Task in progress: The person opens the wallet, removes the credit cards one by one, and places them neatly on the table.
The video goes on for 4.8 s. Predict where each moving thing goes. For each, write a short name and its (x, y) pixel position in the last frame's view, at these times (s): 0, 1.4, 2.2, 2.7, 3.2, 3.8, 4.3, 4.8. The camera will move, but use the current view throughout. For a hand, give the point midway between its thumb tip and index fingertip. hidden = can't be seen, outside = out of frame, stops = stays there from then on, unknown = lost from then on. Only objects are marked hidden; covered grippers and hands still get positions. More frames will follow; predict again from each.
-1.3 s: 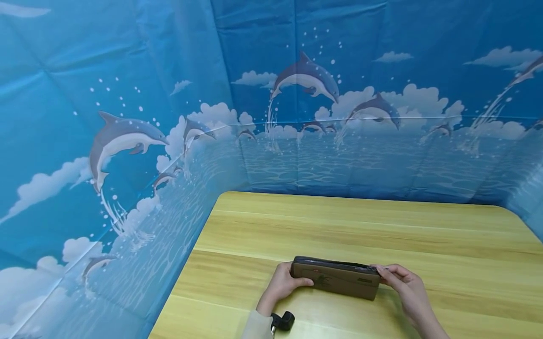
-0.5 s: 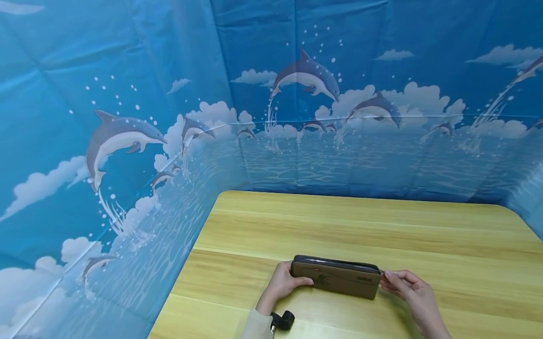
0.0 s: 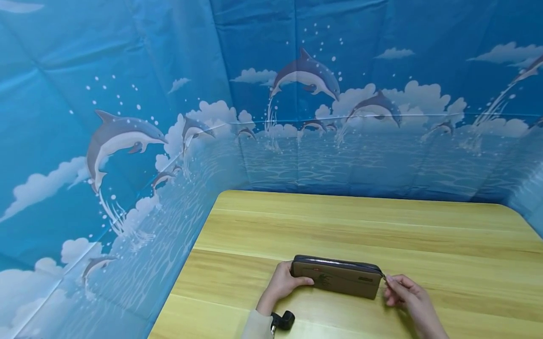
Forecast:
right hand: (393, 280) (390, 292) (391, 297) (394, 301) (396, 304) (388, 300) (390, 302) (393, 302)

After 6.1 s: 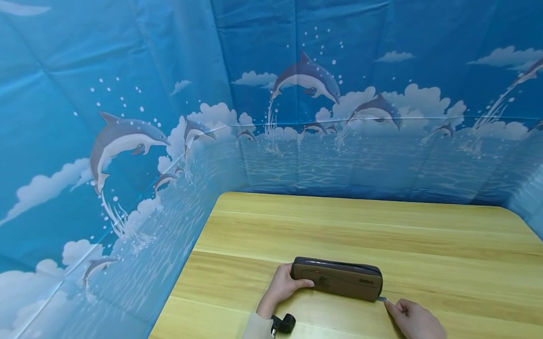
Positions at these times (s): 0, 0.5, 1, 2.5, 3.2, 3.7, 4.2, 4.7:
left hand: (322, 279) (322, 279) (323, 279) (322, 279) (315, 259) (316, 261) (313, 264) (313, 269)
right hand: (398, 309) (400, 302) (384, 265) (375, 270) (376, 272) stops

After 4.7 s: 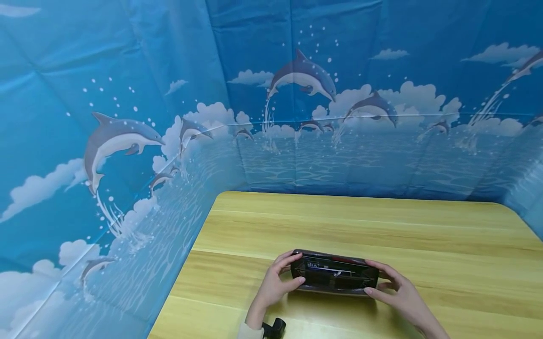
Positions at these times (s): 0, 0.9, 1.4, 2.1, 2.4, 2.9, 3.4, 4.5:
right hand: (373, 272) (374, 276) (375, 278) (374, 272) (363, 257) (332, 262) (332, 258) (337, 258)

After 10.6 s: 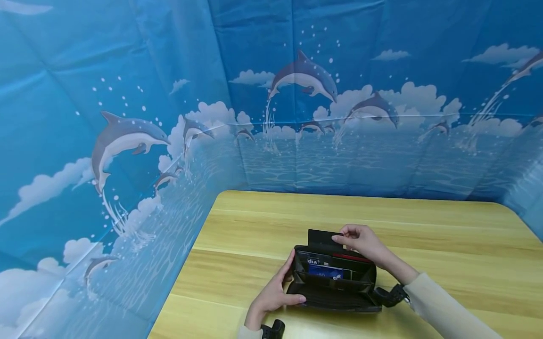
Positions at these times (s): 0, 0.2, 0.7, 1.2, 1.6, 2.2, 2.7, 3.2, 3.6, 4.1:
black card: (326, 241) (328, 239) (346, 237) (367, 237) (382, 243) (394, 258) (400, 267) (402, 270) stops
right hand: (345, 240) (347, 238) (365, 232) (388, 232) (402, 239) (415, 256) (418, 262) (418, 265) (422, 270) (422, 269)

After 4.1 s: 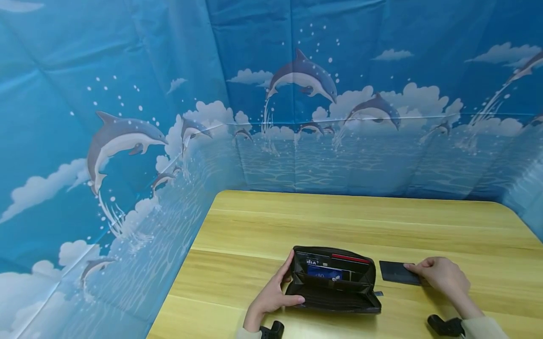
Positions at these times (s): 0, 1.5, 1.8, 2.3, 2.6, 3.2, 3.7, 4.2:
right hand: (421, 271) (421, 272) (421, 272) (420, 270) (420, 269) (400, 254) (370, 259) (364, 259)

